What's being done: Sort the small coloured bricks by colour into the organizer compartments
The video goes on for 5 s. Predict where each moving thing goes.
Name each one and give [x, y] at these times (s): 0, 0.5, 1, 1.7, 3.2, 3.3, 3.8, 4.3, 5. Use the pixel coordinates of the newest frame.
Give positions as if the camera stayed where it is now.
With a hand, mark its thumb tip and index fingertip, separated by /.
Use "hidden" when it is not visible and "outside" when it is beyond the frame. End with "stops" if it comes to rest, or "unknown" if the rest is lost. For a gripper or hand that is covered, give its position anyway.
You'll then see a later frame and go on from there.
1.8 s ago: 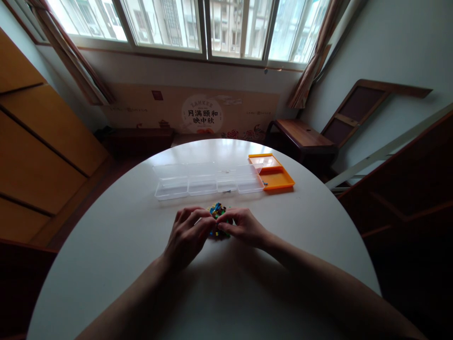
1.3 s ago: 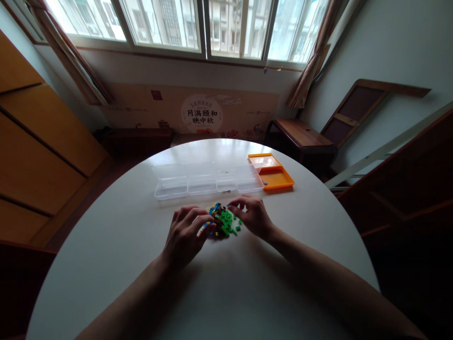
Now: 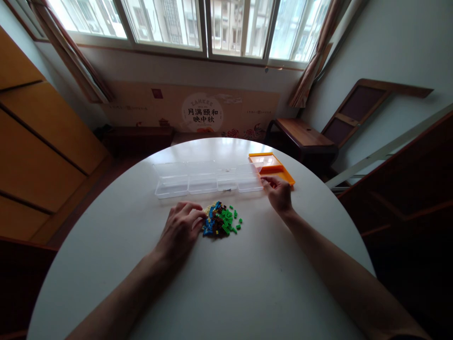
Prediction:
small blue brick: hidden hidden [216, 218] [231, 202] hidden hidden hidden hidden hidden
small blue brick: hidden hidden hidden hidden hidden hidden hidden [216, 224] [258, 181]
left hand: [202, 219]/[207, 218] [205, 216]/[208, 217] [212, 220]/[217, 219] [208, 217]/[211, 217] [207, 224]/[209, 223] [208, 223]/[209, 223] [209, 219]/[212, 218] [209, 226]/[217, 226] [209, 227]/[210, 224]
right hand: [263, 180]/[261, 178] [239, 197]/[235, 197] [218, 219]/[216, 225] [234, 202]/[232, 202] [265, 179]/[262, 179] [264, 180]/[261, 179] [233, 204]/[232, 208] [218, 224]/[219, 230] [257, 184]/[257, 183]

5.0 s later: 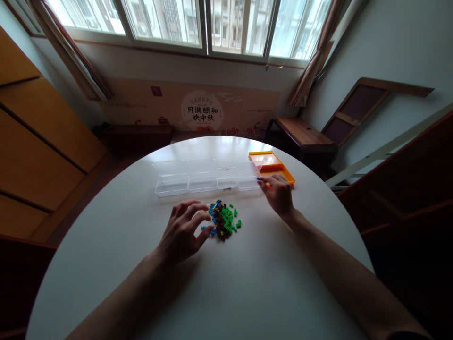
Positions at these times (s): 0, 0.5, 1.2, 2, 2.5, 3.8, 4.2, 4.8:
small blue brick: [259, 178] [278, 179] hidden hidden hidden hidden hidden hidden
small blue brick: [203, 228] [203, 228] [210, 224] [218, 220] [218, 220] hidden hidden hidden
left hand: [209, 225]/[210, 222] [196, 219]/[204, 218] [205, 221]/[206, 223] [215, 218]/[216, 219] [214, 218]/[216, 219] [205, 234]/[209, 229] [206, 227]/[211, 228] [213, 222]/[216, 221]
right hand: [258, 182]/[258, 181] [273, 175]/[271, 173] [254, 185]/[251, 184] [220, 222]/[222, 223] [222, 218]/[224, 222] [239, 206]/[244, 196] [225, 238]/[231, 224] [220, 225]/[215, 226]

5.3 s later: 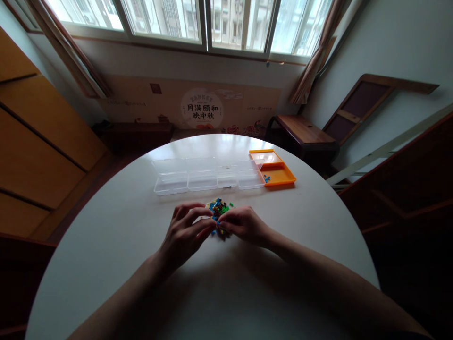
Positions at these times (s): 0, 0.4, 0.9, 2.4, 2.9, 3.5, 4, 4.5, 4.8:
small blue brick: [217, 223] [237, 198] [276, 174] hidden hidden hidden hidden hidden hidden
small blue brick: hidden hidden hidden [217, 226] [219, 223] [275, 174] hidden hidden hidden
right hand: [220, 225]/[216, 226] [239, 200]/[237, 199] [275, 174]/[274, 173] [220, 229]/[220, 228] [222, 222]/[224, 224] [274, 173]/[274, 175] [277, 173]/[276, 174] [267, 177]/[265, 178] [259, 181]/[257, 182]

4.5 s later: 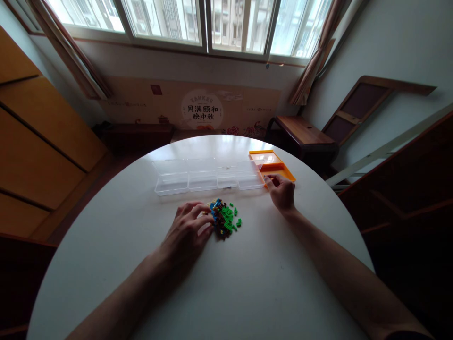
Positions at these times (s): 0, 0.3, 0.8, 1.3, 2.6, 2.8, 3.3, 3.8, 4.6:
small blue brick: hidden hidden hidden [217, 219] [265, 174] [276, 175] hidden hidden hidden
left hand: [211, 225]/[215, 223] [211, 224]/[214, 225] [210, 220]/[213, 221] [213, 219]/[216, 219] [212, 221]/[211, 221] [211, 219]/[209, 220] [195, 214]/[203, 212] [200, 216]/[200, 214] [211, 216]/[213, 216]
right hand: [266, 177]/[265, 178] [259, 181]/[257, 182] [241, 196]/[239, 198] [220, 221]/[215, 222] [264, 176]/[262, 175] [275, 173]/[273, 173] [269, 174]/[268, 175] [233, 241]/[233, 222] [222, 226]/[223, 224]

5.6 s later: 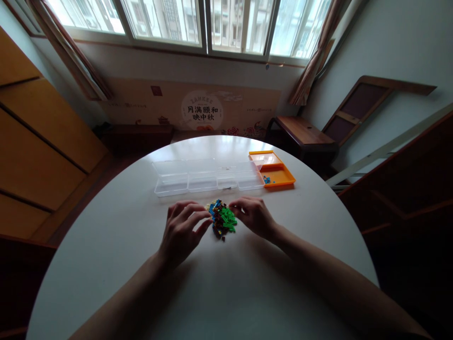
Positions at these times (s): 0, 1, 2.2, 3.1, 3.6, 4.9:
small blue brick: [229, 206] [285, 172] hidden hidden hidden hidden
left hand: [210, 218]/[210, 218] [200, 212]/[200, 211] [200, 211]/[200, 211] [202, 210]/[203, 210] [200, 211]/[201, 211] [195, 215]/[199, 211]
right hand: [233, 207]/[230, 209] [284, 173]/[283, 172] [279, 178]/[274, 182] [281, 176]/[275, 178] [273, 177]/[274, 178] [248, 188]/[246, 187]

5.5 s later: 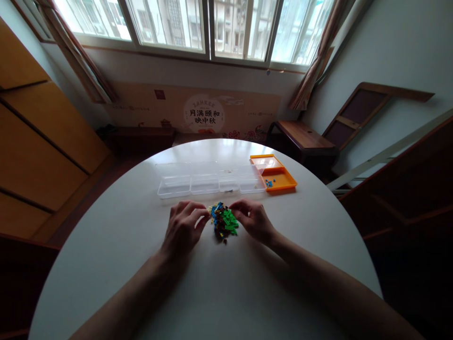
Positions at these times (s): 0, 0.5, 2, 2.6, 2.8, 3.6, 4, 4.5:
left hand: [207, 216]/[209, 218] [216, 223]/[216, 224] [204, 211]/[205, 212] [217, 211]/[215, 213] [214, 209]/[214, 212] [204, 214]/[206, 208] [203, 212]/[204, 212] [210, 212]/[211, 213]
right hand: [233, 212]/[228, 212] [220, 225]/[217, 226] [243, 188]/[242, 188] [217, 215]/[217, 216] [219, 213]/[218, 215] [253, 183]/[252, 180] [246, 189]/[243, 187] [221, 211]/[219, 210]

